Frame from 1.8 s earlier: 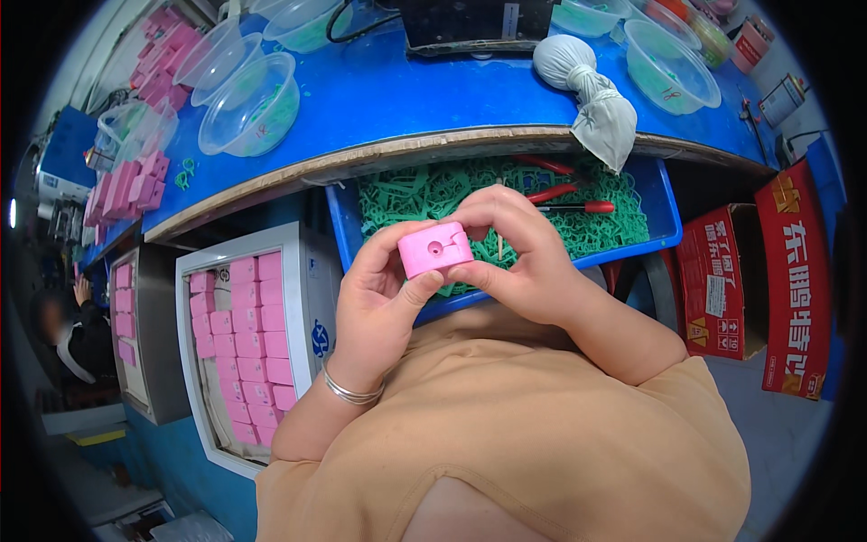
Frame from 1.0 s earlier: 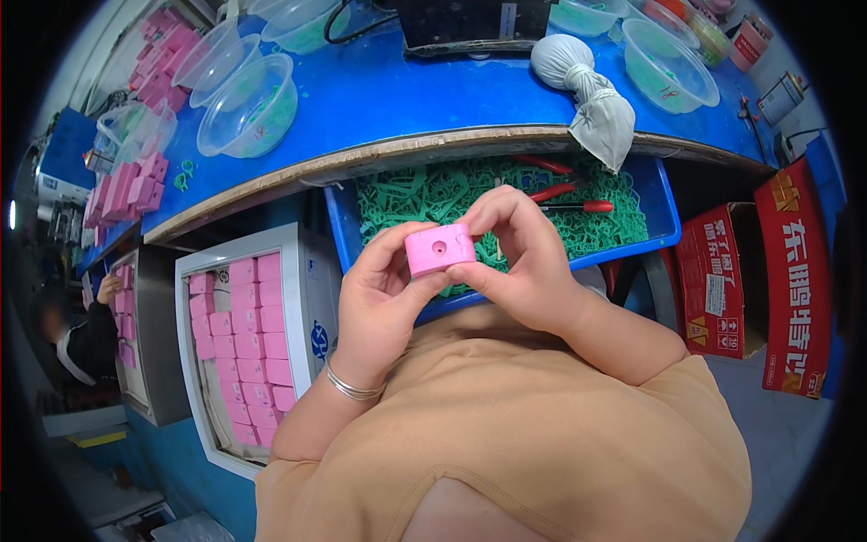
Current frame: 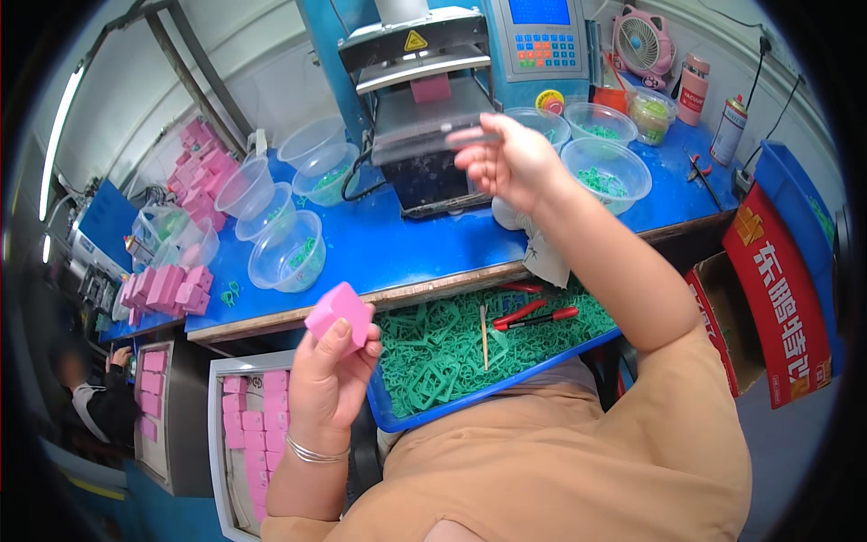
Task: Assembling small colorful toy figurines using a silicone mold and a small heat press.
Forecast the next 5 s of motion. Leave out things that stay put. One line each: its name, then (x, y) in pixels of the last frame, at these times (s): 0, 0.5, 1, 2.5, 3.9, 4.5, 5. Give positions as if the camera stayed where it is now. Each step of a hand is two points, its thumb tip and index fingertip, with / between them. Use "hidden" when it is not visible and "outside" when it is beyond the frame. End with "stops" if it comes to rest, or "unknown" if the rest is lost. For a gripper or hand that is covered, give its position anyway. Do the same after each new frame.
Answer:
pink silicone mold block: (339, 317) (434, 246) (445, 325) (425, 89) hidden hidden hidden
pink silicone mold block: (431, 88) (423, 155) (415, 242) (420, 249) (425, 284) (239, 391) (252, 381)
clear plastic plate: (431, 122) (448, 324) (472, 330) (432, 122) (426, 126) hidden hidden
left hand: (339, 319)/(345, 293) (441, 287)/(416, 194) (453, 359)/(439, 322) (442, 270)/(412, 224) (438, 311)/(404, 252) (258, 388)/(229, 384) (264, 425)/(245, 414)
right hand: (486, 121)/(454, 143) (504, 324)/(459, 304) (503, 393)/(467, 356) (481, 117)/(460, 131) (473, 103)/(459, 132) (505, 98)/(491, 113) (512, 105)/(498, 119)

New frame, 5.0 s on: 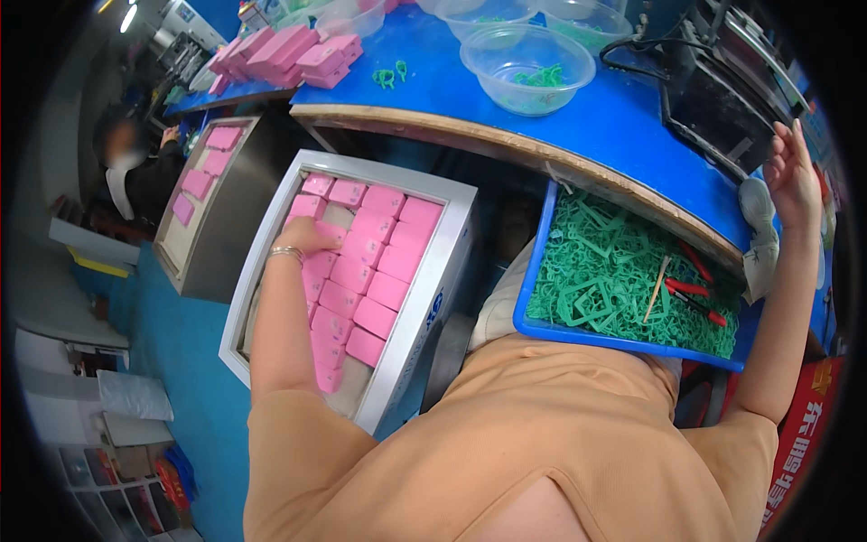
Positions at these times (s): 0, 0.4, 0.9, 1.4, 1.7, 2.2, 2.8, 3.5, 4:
pink silicone mold with yellow cavity: (325, 240) (460, 232) (663, 261) (663, 304) (655, 310) (637, 289) (648, 267) (647, 300) (634, 279)
pink and yellow mold insert: hidden hidden (688, 276) (695, 301) (684, 309) (717, 243) (730, 218) stops
left hand: (332, 246)/(313, 225) (464, 240)/(445, 195) (681, 306)/(680, 243) (689, 311)/(684, 280) (660, 315)/(667, 281) (616, 269)/(633, 254) (641, 276)/(643, 243) (639, 339)/(653, 262) (626, 270)/(629, 238)
right hand: (792, 128)/(774, 123) (651, 300)/(666, 271) (682, 276)/(657, 273) (688, 301)/(663, 327) (696, 295)/(675, 341) (737, 244)/(715, 269) (646, 291)/(654, 247) (677, 278)/(650, 295) (685, 270)/(645, 265)

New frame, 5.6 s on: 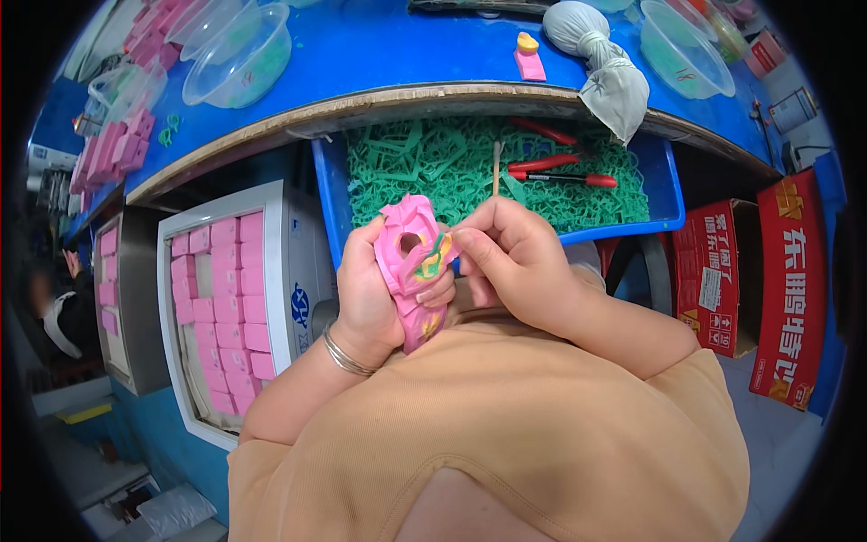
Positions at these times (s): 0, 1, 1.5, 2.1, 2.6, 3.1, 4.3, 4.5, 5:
pink silicone mold with yellow cavity: (413, 268) (415, 263) (419, 259) (415, 265) (423, 255) (425, 262) (420, 259) (421, 257) (431, 296)
small green molded ring: (432, 260) (428, 251) (435, 252) (433, 254) (431, 255) (422, 250) (438, 249) (440, 247) (487, 185)
left hand: (380, 214)/(441, 233) (375, 201)/(447, 217) (381, 194)/(439, 221) (460, 269)/(451, 222) (377, 205)/(446, 205) (397, 203)/(441, 198) (366, 201)/(439, 222) (377, 203)/(430, 193) (427, 287)/(429, 253)
right hand: (457, 234)/(458, 248) (458, 231)/(447, 249) (427, 241)/(439, 231) (427, 293)/(433, 272) (458, 224)/(461, 192) (449, 262)/(450, 245) (453, 258)/(460, 241) (454, 261)/(460, 243) (496, 194)/(474, 214)

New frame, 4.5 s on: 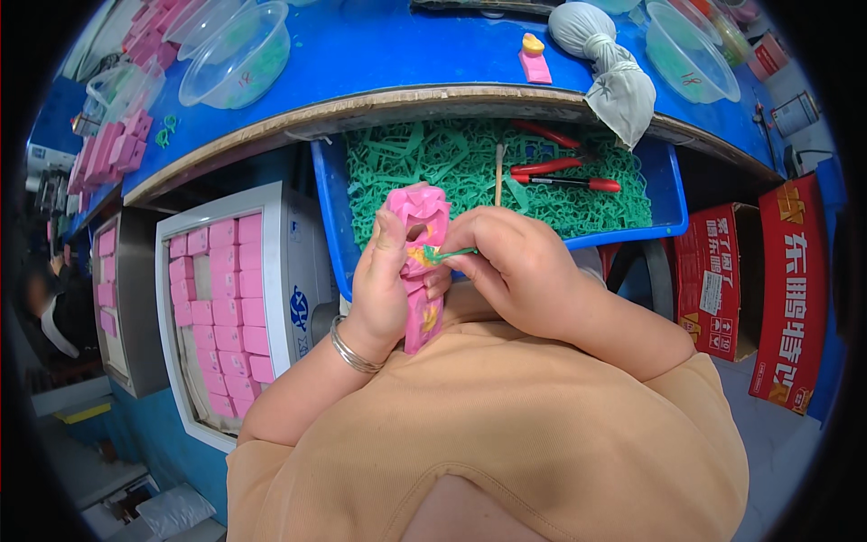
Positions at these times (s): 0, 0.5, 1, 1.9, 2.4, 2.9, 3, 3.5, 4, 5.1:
pink silicone mold with yellow cavity: (421, 263) (431, 304) (439, 310) (458, 322) (450, 315) (450, 316) (449, 315) (441, 307) stops
small green molded ring: (440, 253) (489, 191) (436, 229) (454, 297) (445, 254) (445, 256) (444, 253) (462, 260) (446, 270) (450, 259)
left hand: (376, 208)/(430, 197) (428, 295)/(429, 259) (432, 245)/(443, 237) (456, 285)/(450, 279) (458, 272)/(451, 263) (459, 275)/(453, 266) (459, 275)/(453, 266) (447, 263)/(449, 227) (448, 265)/(451, 237) (453, 290)/(443, 242)
right hand: (454, 267)/(461, 250) (498, 200)/(476, 220) (449, 247)/(444, 275) (455, 244)/(474, 267) (460, 272)/(467, 255) (458, 266)/(468, 252) (456, 264)/(466, 250) (475, 241)/(482, 275) (466, 255)/(460, 282) (468, 274)/(472, 260)

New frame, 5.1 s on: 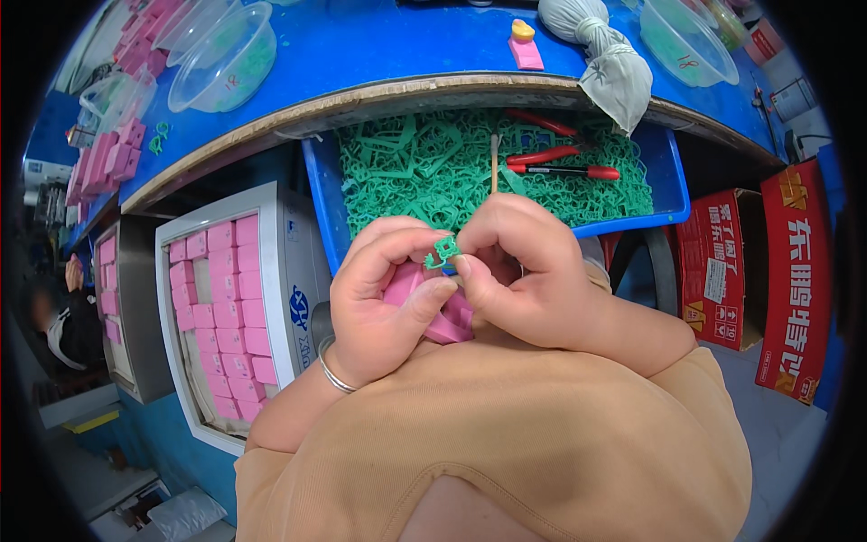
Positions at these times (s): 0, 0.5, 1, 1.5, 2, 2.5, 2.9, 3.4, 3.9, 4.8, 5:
left hand: (449, 285)/(436, 235) (449, 283)/(440, 240) (447, 277)/(434, 233) (449, 278)/(440, 241) (451, 281)/(442, 249) (451, 281)/(439, 249) (451, 281)/(435, 249) (449, 281)/(437, 252) (451, 281)/(437, 263) stops

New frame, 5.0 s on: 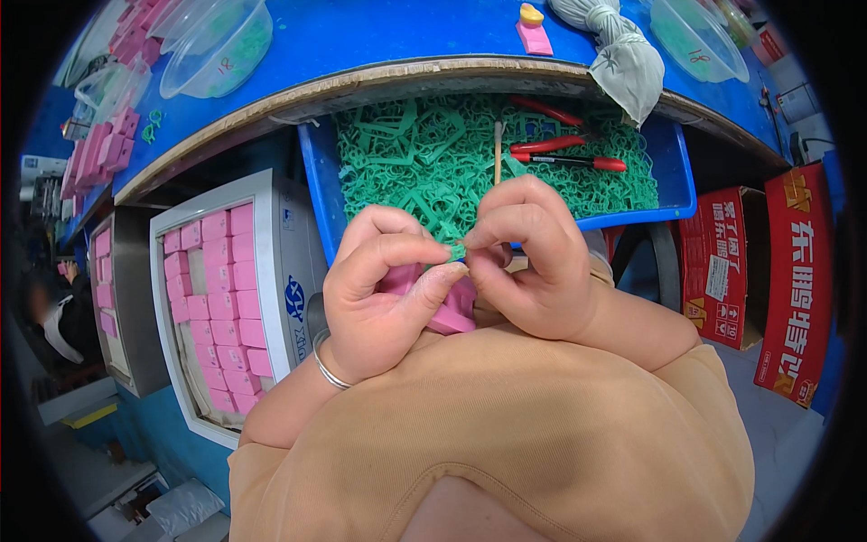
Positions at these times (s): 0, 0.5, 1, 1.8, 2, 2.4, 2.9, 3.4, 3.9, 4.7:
pink silicone mold with yellow cavity: (438, 298) (439, 299) (440, 299) (442, 300) (442, 300) (435, 297) (437, 296) (397, 295) (376, 242) (371, 244)
small green molded ring: (457, 251) (458, 253) (460, 255) (460, 256) (459, 255) (420, 225) (433, 235) (437, 246) (463, 218) (412, 275)
left hand: (458, 277)/(444, 255) (458, 276)/(447, 253) (456, 277)/(449, 255) (450, 271)/(449, 255) (453, 271)/(449, 255) (415, 237)/(415, 228) (421, 232)/(415, 241) (404, 335)/(410, 272) (384, 267)/(371, 211) (321, 186)/(363, 212)

